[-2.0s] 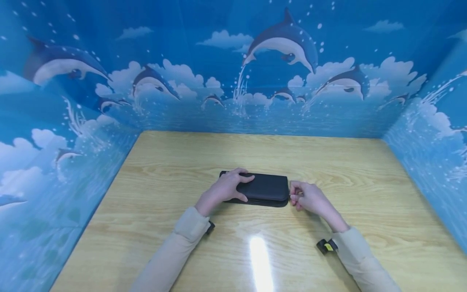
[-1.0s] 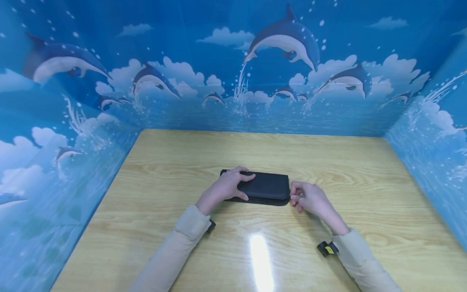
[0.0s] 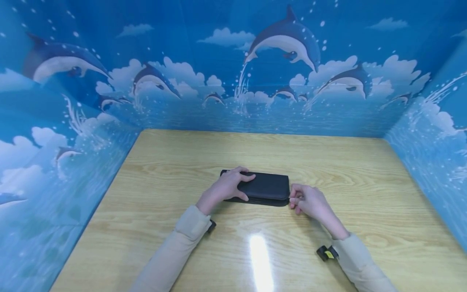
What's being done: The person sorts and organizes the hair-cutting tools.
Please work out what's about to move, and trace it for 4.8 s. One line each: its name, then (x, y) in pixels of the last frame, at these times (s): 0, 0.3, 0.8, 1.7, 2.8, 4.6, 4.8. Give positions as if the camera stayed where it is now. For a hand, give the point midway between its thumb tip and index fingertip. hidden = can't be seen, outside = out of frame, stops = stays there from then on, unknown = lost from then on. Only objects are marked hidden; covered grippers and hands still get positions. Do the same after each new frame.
right hand: (290, 201) (290, 202) (287, 206) (284, 206) (278, 205) (271, 204) (270, 204)

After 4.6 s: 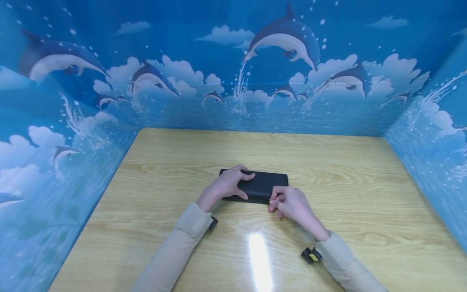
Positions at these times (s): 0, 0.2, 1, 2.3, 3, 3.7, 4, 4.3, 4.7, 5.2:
right hand: (270, 204) (270, 203) (267, 202) (262, 202) (261, 201) stops

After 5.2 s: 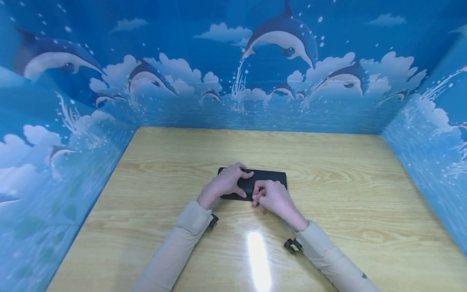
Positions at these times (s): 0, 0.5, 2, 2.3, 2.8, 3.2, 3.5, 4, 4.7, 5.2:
left hand: (249, 184) (249, 185) (256, 200) (254, 197) (249, 199) (247, 200) (246, 200) (246, 201) (243, 200) (240, 199)
right hand: (256, 199) (252, 199) (256, 198) (254, 196) (261, 183) (267, 184) stops

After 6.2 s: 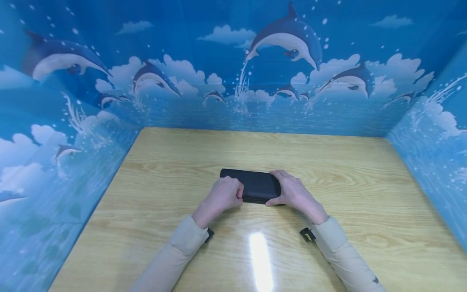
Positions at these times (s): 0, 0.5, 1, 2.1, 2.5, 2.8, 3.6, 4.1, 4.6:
left hand: (237, 201) (237, 201) (235, 201) (232, 201) (230, 200) (228, 199) (227, 199) (224, 199) (223, 198)

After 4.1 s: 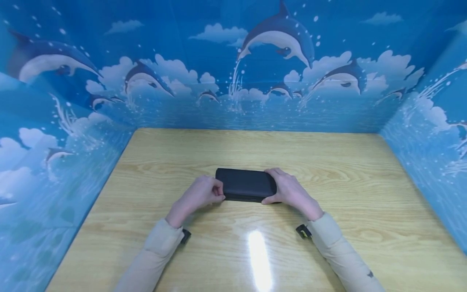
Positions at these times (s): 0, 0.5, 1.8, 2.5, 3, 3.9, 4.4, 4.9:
left hand: (220, 198) (218, 198) (212, 195) (210, 193) (211, 193) (213, 192) (213, 188) (212, 187)

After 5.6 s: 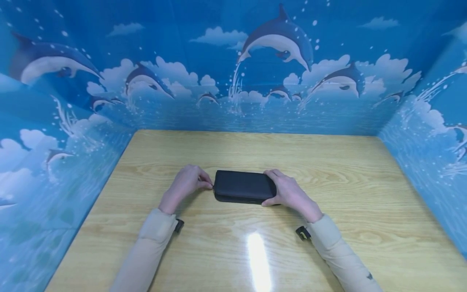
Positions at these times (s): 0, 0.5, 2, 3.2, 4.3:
left hand: (211, 186) (211, 185) (212, 178) (213, 172) (216, 177)

